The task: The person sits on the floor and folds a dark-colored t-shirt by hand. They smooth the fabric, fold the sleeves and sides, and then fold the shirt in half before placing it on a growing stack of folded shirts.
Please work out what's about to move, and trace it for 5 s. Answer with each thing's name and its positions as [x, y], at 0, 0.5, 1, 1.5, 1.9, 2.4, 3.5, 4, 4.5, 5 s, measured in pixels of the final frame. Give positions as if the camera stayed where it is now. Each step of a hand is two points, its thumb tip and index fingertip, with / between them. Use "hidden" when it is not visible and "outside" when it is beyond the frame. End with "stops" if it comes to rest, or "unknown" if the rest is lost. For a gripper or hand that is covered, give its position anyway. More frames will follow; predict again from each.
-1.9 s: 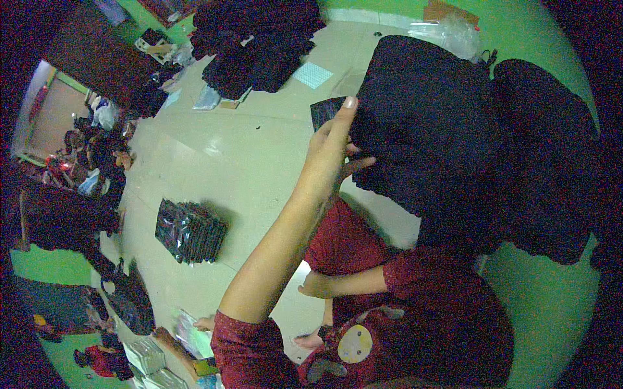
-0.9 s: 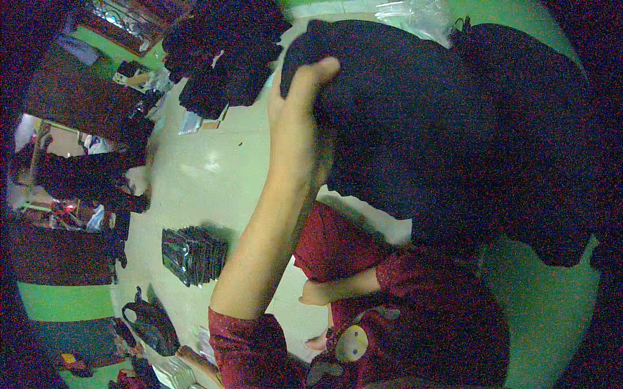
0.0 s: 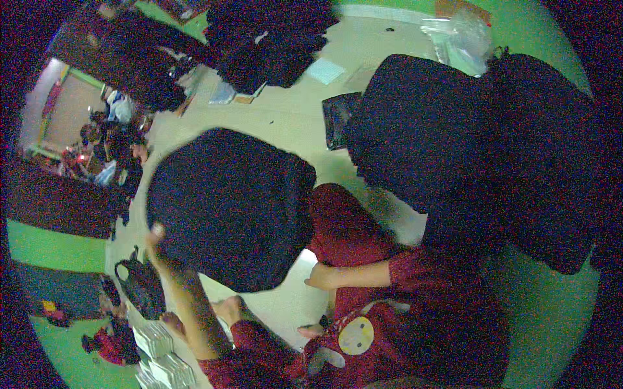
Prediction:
dark t-shirt: [230, 207] [287, 271] [293, 272] [295, 273] [302, 273] [301, 269] [282, 276] [282, 289] stops
stack of plastic-wrapped dark shirts: [205, 222] [205, 222] [205, 222] [189, 221] [173, 215] [182, 272] stops
left hand: [158, 236]/[164, 212] [253, 282]/[241, 280] [264, 265]/[257, 263] [211, 244]/[219, 236] [207, 226]/[219, 218] [214, 223]/[227, 219] [323, 278]/[300, 262] [323, 285]/[304, 270] [305, 280]/[287, 269] [317, 283]/[302, 269]
right hand: [314, 285]/[311, 281] [327, 278]/[320, 275] [334, 278]/[325, 275] [336, 285]/[322, 280] [341, 291]/[326, 284] [338, 289]/[324, 284] [331, 273]/[318, 269] [309, 255]/[296, 248] [304, 255]/[287, 251] [308, 255]/[297, 247]

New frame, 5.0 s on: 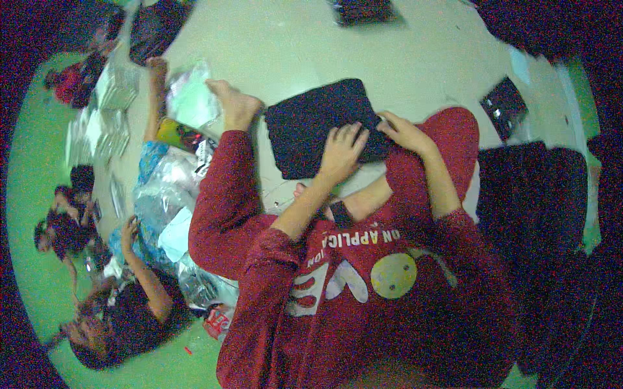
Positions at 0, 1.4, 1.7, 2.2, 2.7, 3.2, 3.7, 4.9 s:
dark t-shirt: [321, 124] [324, 131] [324, 130] [327, 131] [327, 122] [325, 120] [328, 108] [328, 111]
left hand: [358, 155]/[366, 132] [351, 112]/[347, 100] [342, 99]/[346, 99] [342, 106]/[341, 101] [339, 170]/[326, 135] [270, 120]/[265, 99] [286, 77]/[274, 67] [310, 128]/[300, 109]
right hand: [380, 127]/[377, 112] [363, 105]/[350, 86] [357, 112]/[344, 81] [367, 118]/[352, 78] [381, 112]/[362, 95] [388, 106]/[370, 88] [377, 94]/[363, 71] [368, 91]/[356, 70]

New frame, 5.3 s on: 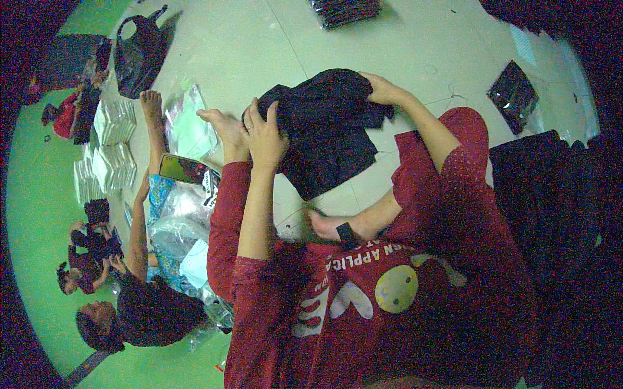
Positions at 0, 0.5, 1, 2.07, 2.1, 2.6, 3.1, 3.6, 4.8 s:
dark t-shirt: [325, 126] [321, 129] [269, 105] [262, 72] [269, 78] [325, 102] [329, 111] [343, 118] [341, 121]
left hand: [279, 131]/[272, 104] [268, 129]/[247, 114] [175, 137]/[164, 115] [203, 218]/[174, 184] [236, 214]/[211, 182] [320, 128]/[314, 119] [323, 142]/[299, 127] [318, 140]/[299, 125] [347, 233]/[330, 230]
right hand: [360, 99]/[347, 79] [366, 99]/[350, 78] [357, 36]/[329, 11] outside outside [364, 78]/[354, 50] [369, 108]/[358, 97] [374, 142]/[364, 127] [373, 192]/[361, 165]

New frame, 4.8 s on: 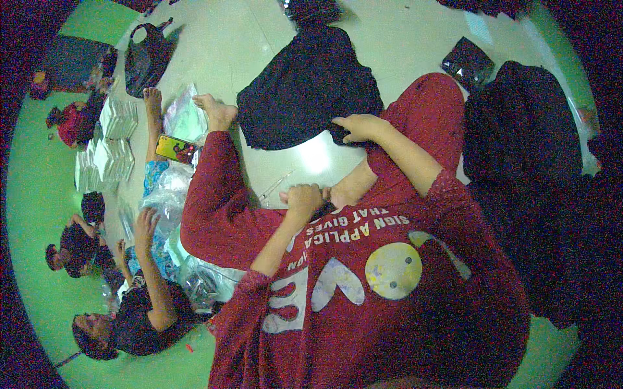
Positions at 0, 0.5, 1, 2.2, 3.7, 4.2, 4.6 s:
dark t-shirt: [311, 89] [312, 90] [309, 93] [312, 93] [313, 90] [318, 102] [315, 97]
left hand: [326, 191]/[311, 193] [324, 183]/[316, 184] [375, 98]/[367, 96] [349, 146]/[350, 127] [337, 113]/[340, 117] [305, 41]/[297, 41] [351, 55]/[337, 38]
right hand: [345, 144]/[332, 121] [356, 164]/[344, 152] [363, 160]/[354, 148] [364, 125]/[357, 105] [368, 141]/[349, 134] [364, 162]/[356, 159] [361, 163]/[355, 160]

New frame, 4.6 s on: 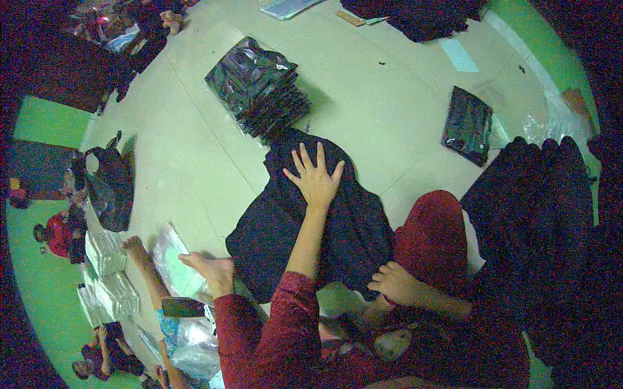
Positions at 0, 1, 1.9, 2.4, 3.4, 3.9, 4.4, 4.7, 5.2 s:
dark t-shirt: [310, 219] [316, 228] [311, 233] [310, 230] [311, 227] [308, 229] [309, 234] [303, 235] [310, 224]
left hand: [340, 161]/[316, 142] [328, 273]/[324, 260] [273, 288]/[267, 285] [290, 265]/[282, 254] [275, 229]/[253, 217] [272, 297]/[267, 287] [269, 307]/[268, 298] [251, 284]/[251, 282] [251, 272]/[241, 268]
right hand: [380, 290]/[373, 287] [390, 271]/[380, 274] [391, 273]/[382, 273] [392, 273]/[383, 274] [390, 275]/[384, 275] [385, 276]/[380, 276] [384, 273]/[377, 275] [369, 215]/[350, 219] [371, 178]/[351, 156]

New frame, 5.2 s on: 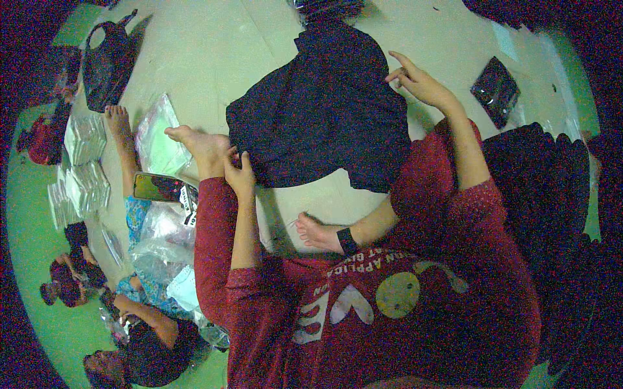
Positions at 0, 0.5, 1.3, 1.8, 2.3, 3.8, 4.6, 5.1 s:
left hand: [244, 152]/[234, 148] [245, 154]/[237, 149] [246, 153]/[238, 150] [244, 151]/[236, 147] [244, 157]/[232, 149] [298, 134]/[273, 120] [319, 48]/[310, 49] [349, 105]/[351, 91]
right hand: [401, 79]/[387, 53] [390, 115]/[391, 102] [398, 117]/[396, 108] [397, 119]/[397, 114] [405, 119]/[400, 114] [369, 132]/[355, 110] [379, 140]/[364, 120] [384, 121]/[370, 103]

